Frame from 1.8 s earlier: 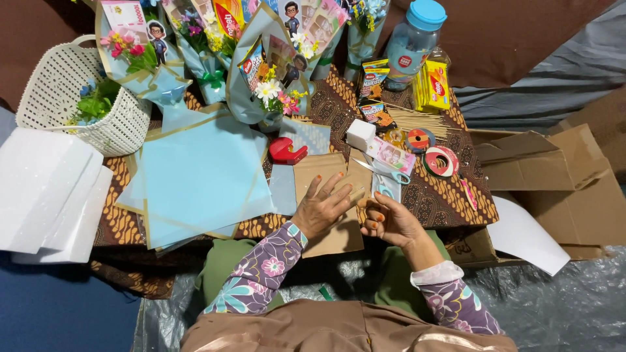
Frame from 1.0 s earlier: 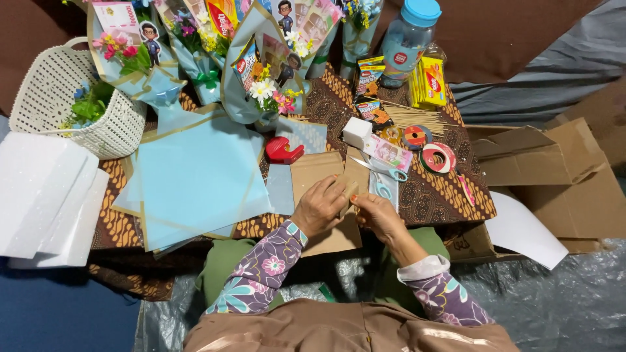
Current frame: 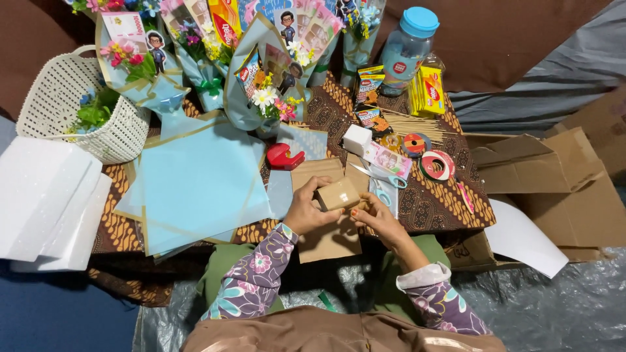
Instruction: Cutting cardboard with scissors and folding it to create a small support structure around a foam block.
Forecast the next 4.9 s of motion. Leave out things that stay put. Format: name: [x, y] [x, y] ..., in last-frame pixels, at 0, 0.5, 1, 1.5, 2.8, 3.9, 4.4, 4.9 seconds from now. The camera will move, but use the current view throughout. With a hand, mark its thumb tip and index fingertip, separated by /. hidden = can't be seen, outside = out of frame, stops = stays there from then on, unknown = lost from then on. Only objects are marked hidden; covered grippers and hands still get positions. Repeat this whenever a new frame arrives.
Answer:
small folded cardboard sleeve: [337, 195] [336, 206] [343, 204] [349, 201] [249, 150] [348, 223] [352, 217] [351, 219]
red tape dispenser: [284, 157] [284, 157] [284, 157] [284, 157] [274, 161] [343, 195] [346, 196] [349, 199]
left hand: [341, 212]/[328, 186] [336, 222]/[334, 194] [338, 221]/[342, 196] [342, 219]/[341, 191] [256, 169]/[228, 150] [339, 239]/[337, 211] [342, 231]/[341, 207] [341, 232]/[341, 208]
right hand: [353, 211]/[356, 196] [341, 228]/[337, 187] [347, 219]/[350, 190] [351, 219]/[355, 188] [286, 161]/[296, 162] [353, 206]/[350, 194] [352, 198]/[351, 202] [363, 197]/[364, 202]

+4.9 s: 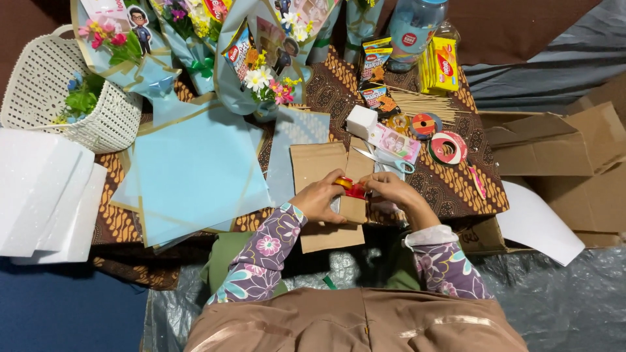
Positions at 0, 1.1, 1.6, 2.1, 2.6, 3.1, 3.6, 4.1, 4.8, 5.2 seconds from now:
small folded cardboard sleeve: [352, 208] [351, 209] [352, 208] [357, 189] [361, 184] [363, 184] [360, 184] [363, 183] [364, 178] [363, 174]
left hand: [341, 222]/[341, 197] [340, 222]/[341, 197] [341, 221]/[343, 195] [346, 210]/[349, 185] [356, 199]/[353, 187] [356, 200]/[354, 188] [357, 205]/[355, 186] [357, 205]/[353, 181] [362, 199]/[364, 187] [359, 192]/[359, 182]
right hand: [366, 185]/[366, 190] [373, 192]/[392, 197] [391, 183]/[408, 192] [429, 191]/[400, 196] [401, 191]/[370, 199] [399, 186]/[369, 199] [397, 188]/[368, 201] [379, 200]/[368, 202] [366, 197]/[367, 201] [371, 193]/[376, 202]

